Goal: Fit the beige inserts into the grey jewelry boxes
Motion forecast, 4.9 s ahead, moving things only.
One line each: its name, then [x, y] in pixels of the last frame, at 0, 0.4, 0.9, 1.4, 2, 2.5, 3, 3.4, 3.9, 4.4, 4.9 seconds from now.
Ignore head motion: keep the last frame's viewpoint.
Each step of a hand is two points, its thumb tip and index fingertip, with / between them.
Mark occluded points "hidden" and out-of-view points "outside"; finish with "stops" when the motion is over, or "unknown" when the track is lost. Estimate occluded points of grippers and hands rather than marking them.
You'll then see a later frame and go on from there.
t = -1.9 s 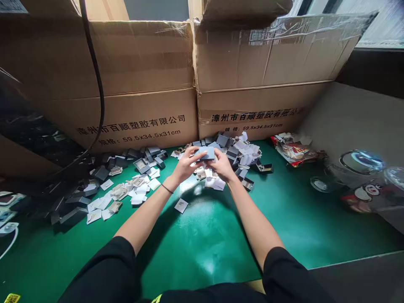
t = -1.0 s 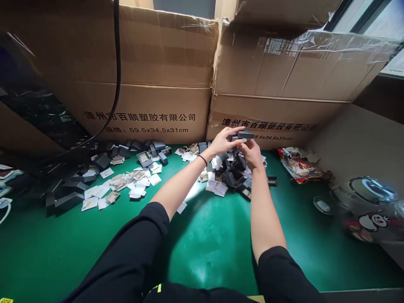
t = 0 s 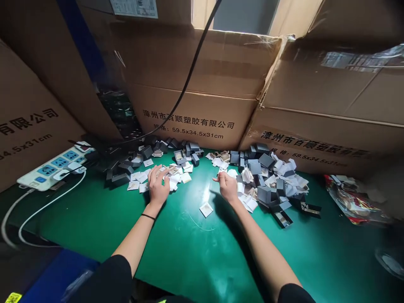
grey hinged jewelry box: hidden hidden [215, 178] [199, 187] [180, 179] [192, 183] [194, 185] [195, 187] [199, 185] stops
white lid insert: hidden hidden hidden hidden hidden [204, 179] [205, 180] [212, 177] [198, 184] stops
left hand: [166, 177]/[170, 171] [177, 166]/[176, 160] [209, 189]/[212, 191] [201, 187]/[201, 184] [180, 172]/[180, 172] [196, 177]/[199, 175] [198, 178]/[198, 181] [197, 181]/[198, 177] [196, 181]/[200, 176] [197, 181]/[201, 177] [201, 184]/[201, 177]
right hand: [218, 174]/[216, 185] [211, 181]/[215, 191] [215, 181]/[215, 175] [202, 189]/[199, 182] [187, 179]/[188, 182] [209, 178]/[204, 177] [210, 177]/[211, 174] [217, 177]/[216, 175] [203, 183]/[200, 183] stops

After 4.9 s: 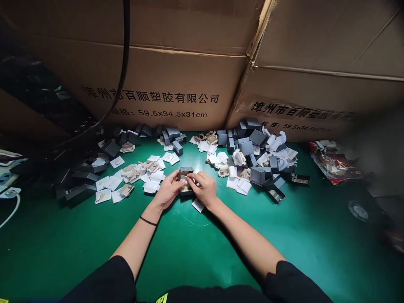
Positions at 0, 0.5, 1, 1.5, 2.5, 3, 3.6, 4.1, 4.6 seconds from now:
grey hinged jewelry box: [186, 181] [186, 181] [183, 181] [184, 180] [186, 182] [174, 180] [168, 178] [158, 176] [157, 177]
white lid insert: [184, 178] [184, 179] [182, 177] [183, 177] [176, 175] [172, 174] [166, 172] hidden hidden
left hand: [187, 181]/[187, 171] [190, 184]/[187, 172] [186, 186]/[186, 171] [186, 186]/[187, 171] [187, 181]/[187, 169] [175, 178]/[174, 168] [166, 174]/[167, 167] [157, 171]/[159, 165] [153, 171]/[155, 165]
right hand: [189, 178]/[186, 179] [189, 178]/[185, 178] [189, 178]/[185, 180] [187, 182]/[185, 185] [187, 184]/[188, 184] [200, 170]/[198, 181] [186, 165]/[185, 164] [172, 160]/[174, 160] [177, 157]/[176, 156]

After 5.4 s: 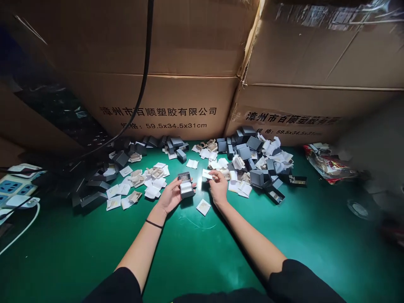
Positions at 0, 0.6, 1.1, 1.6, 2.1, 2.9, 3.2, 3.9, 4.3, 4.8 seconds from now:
grey hinged jewelry box: [186, 185] [188, 185] [194, 188] [194, 188] [195, 188] [192, 187] [191, 187] [177, 185] [174, 185] [179, 187]
beige box insert: [207, 174] [201, 178] [202, 179] [194, 189] [194, 190] [192, 189] [192, 191] hidden hidden hidden
white square insert: [203, 207] [203, 207] [203, 207] [203, 207] [203, 207] [203, 207] [203, 207] [195, 193] [190, 181] hidden
left hand: [183, 180]/[187, 176] [185, 181]/[190, 177] [190, 184]/[196, 180] [190, 183]/[195, 179] [191, 183]/[195, 180] [189, 182]/[193, 178] [187, 180]/[192, 178] [177, 175]/[180, 173] [173, 175]/[179, 174] [179, 177]/[186, 177]
right hand: [210, 180]/[209, 175] [204, 179]/[203, 178] [206, 177]/[203, 174] [200, 181]/[196, 181] [198, 183]/[194, 183] [200, 184]/[190, 180] [199, 188]/[188, 183] [195, 199]/[198, 189] [194, 176]/[195, 170] [217, 167]/[213, 162]

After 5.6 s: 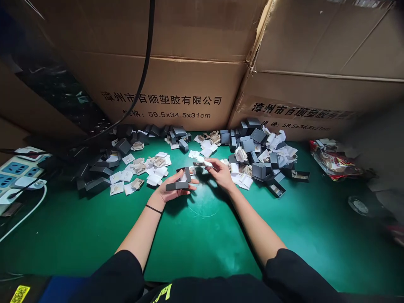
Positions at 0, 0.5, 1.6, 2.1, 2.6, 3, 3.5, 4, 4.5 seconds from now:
grey hinged jewelry box: [179, 181] [178, 177] [176, 178] [183, 180] [184, 180] [186, 183] [183, 179] [196, 186] [198, 188]
white and beige insert: [205, 162] [204, 171] [195, 170] [197, 172] [195, 173] [197, 172] [196, 169] [201, 166] [204, 167]
left hand: [184, 170]/[193, 174] [180, 167]/[188, 167] [180, 166]/[186, 168] [187, 171]/[192, 172] [189, 171]/[193, 173] [191, 172]/[194, 173] [186, 169]/[191, 170] [199, 180]/[201, 175] [199, 183]/[203, 176]
right hand: [206, 167]/[204, 163] [206, 173]/[203, 171] [200, 176]/[198, 166] [200, 178]/[196, 168] [196, 179]/[193, 167] [197, 178]/[195, 168] [198, 174]/[196, 163] [201, 165]/[202, 168] [202, 166]/[204, 164]

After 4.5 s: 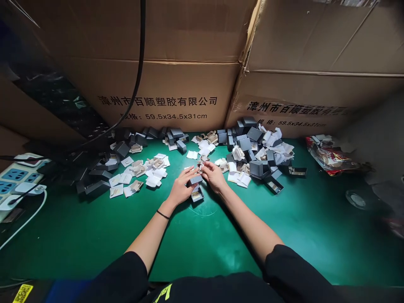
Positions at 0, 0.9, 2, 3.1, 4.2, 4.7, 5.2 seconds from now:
grey hinged jewelry box: [196, 188] [183, 177] [190, 174] [189, 174] [191, 175] stops
white and beige insert: [202, 167] [202, 170] [198, 176] [194, 174] [196, 177] stops
dark grey jewelry box: hidden hidden hidden [95, 191] [95, 191] [81, 189] [104, 191]
dark grey jewelry box: hidden hidden hidden hidden [95, 176] [101, 168] [131, 184]
left hand: [197, 182]/[201, 175] [182, 173]/[183, 164] [190, 181]/[186, 160] [191, 181]/[187, 161] [192, 183]/[189, 163] [111, 165]/[101, 156] [135, 195]/[137, 181]
right hand: [200, 166]/[202, 164] [198, 172]/[201, 168] [199, 181]/[195, 177] [200, 183]/[195, 178] [201, 185]/[197, 180] stops

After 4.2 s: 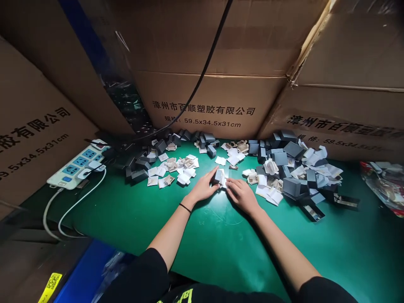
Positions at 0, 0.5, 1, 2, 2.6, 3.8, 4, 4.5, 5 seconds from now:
dark grey jewelry box: [139, 176] [132, 171] [147, 177] [123, 182] stops
dark grey jewelry box: [143, 163] [147, 157] [167, 175] [172, 163] [171, 178] stops
dark open jewelry box: hidden hidden hidden hidden [177, 140] [182, 162] stops
small dark jewelry box: hidden hidden hidden hidden hidden [138, 149] [150, 152] [169, 160] [170, 160]
left hand: [219, 186]/[218, 166] [154, 156]/[147, 147] [168, 186]/[171, 174] [168, 169]/[171, 159] [176, 142]/[171, 134] [145, 144]/[142, 141] [149, 153]/[150, 150] [165, 161]/[166, 157] [133, 153]/[136, 155]

